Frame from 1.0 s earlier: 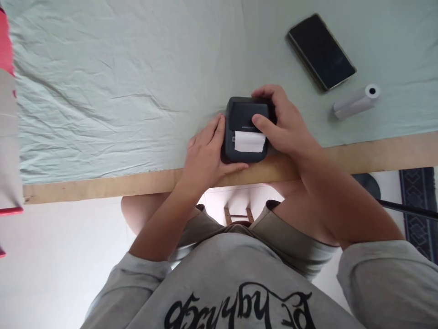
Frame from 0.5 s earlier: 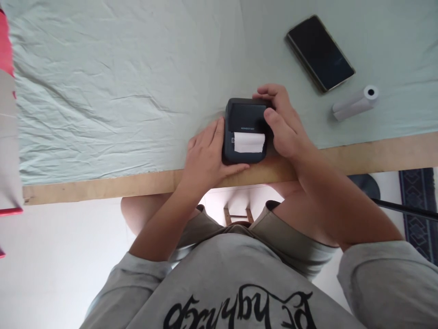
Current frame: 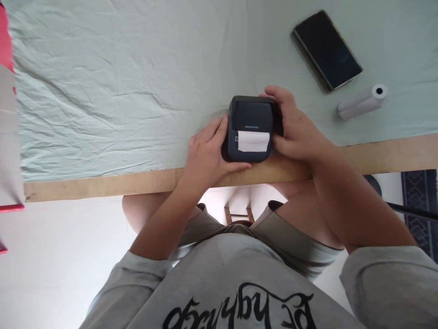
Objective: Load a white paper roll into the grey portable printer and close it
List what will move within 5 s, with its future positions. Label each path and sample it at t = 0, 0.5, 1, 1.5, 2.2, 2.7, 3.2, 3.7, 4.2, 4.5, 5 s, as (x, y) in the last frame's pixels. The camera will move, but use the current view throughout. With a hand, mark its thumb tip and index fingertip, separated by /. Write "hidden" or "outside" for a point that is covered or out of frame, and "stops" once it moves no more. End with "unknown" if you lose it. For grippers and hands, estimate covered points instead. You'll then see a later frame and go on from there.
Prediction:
white paper roll with wide core: (253, 142) (253, 142) (253, 142) (253, 142) (248, 123) (252, 118) (332, 77) (299, 94) (292, 94) stops
white paper roll with narrow core: (362, 101) (362, 101) (362, 101) (362, 101) (362, 101) (362, 101) (362, 101) (362, 101) (362, 101) (362, 101) (349, 98)
right hand: (264, 142)/(259, 93) (263, 135)/(260, 90) (261, 127)/(259, 98) (282, 76)/(282, 74) (243, 110)/(250, 112) (256, 122)/(249, 112) (330, 65)/(327, 81) (276, 98)/(293, 96) (291, 108)/(302, 79) (372, 78)/(395, 60) (331, 114)/(333, 87)

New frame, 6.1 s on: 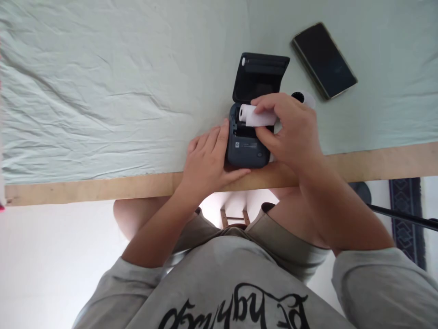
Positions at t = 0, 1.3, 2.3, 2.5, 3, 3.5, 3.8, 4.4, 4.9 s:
white paper roll with narrow core: (258, 115) (253, 130) (258, 133) (256, 135) (256, 135) (256, 148) stops
left hand: (250, 170)/(226, 121) (246, 137)/(232, 118) (245, 142)/(232, 118) stops
right hand: (261, 126)/(250, 117) (255, 150)/(255, 158) (261, 154)/(264, 167) (285, 122)/(280, 121) (269, 114)/(281, 75) (283, 116)/(284, 105) (261, 123)/(292, 147) (253, 130)/(281, 152) (256, 135)/(286, 150)

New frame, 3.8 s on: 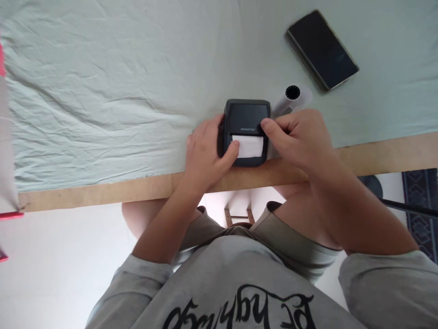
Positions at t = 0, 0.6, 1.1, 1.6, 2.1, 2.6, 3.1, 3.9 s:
left hand: (240, 141)/(226, 117) (243, 143)/(227, 117) (240, 142)/(226, 117) (239, 142)/(226, 117) (240, 142)/(232, 114) (242, 156)/(227, 115) (247, 171)/(224, 121) (244, 165)/(226, 120)
right hand: (255, 120)/(289, 143) (248, 128)/(278, 149) (252, 133)/(283, 146) (252, 127)/(279, 147) (249, 129)/(279, 152) (247, 126)/(275, 151) (256, 117)/(273, 146) (248, 133)/(270, 147)

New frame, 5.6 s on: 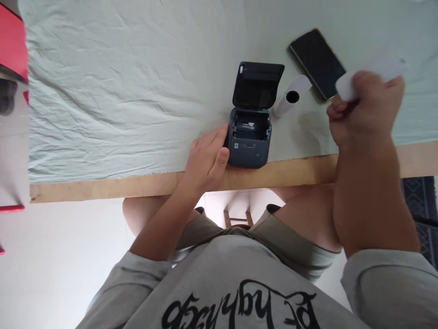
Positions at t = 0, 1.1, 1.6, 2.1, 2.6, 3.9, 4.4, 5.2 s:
white paper roll with wide core: (287, 102) (288, 101) (282, 112) (281, 116) (282, 117) (292, 105) (256, 116) (251, 125)

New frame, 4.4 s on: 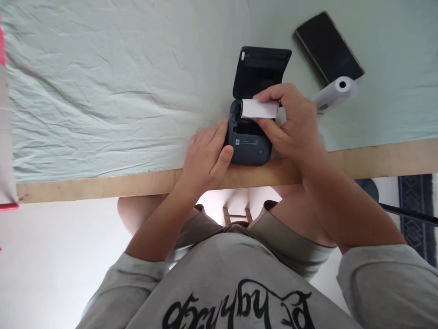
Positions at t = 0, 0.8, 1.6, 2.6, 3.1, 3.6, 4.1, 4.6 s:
white paper roll with wide core: (259, 109) (254, 119) (251, 127) (253, 133) (254, 144) stops
left hand: (235, 148)/(231, 120) (236, 147)/(233, 120) (247, 139)/(233, 115) (246, 144)/(231, 114) (246, 146)/(238, 112) (249, 150)/(242, 115) (247, 148)/(241, 116) (250, 150)/(242, 116)
right hand: (254, 117)/(254, 106) (262, 121)/(258, 125) (255, 152)/(256, 152) (294, 99)/(299, 70) (255, 119)/(256, 103) (254, 122)/(253, 103) (256, 124)/(252, 103) (253, 129)/(254, 104)

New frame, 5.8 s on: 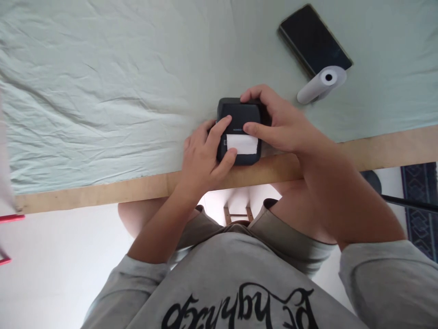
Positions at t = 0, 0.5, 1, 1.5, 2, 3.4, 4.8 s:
left hand: (238, 151)/(230, 118) (237, 151)/(230, 118) (238, 150)/(230, 118) (238, 149)/(227, 117) (243, 167)/(222, 119) (243, 166)/(218, 120) (243, 166)/(217, 121)
right hand: (245, 128)/(239, 106) (240, 125)/(244, 114) (237, 117)/(246, 113) (247, 96)/(248, 114) (250, 110)/(243, 104) (254, 91)/(274, 98) unknown

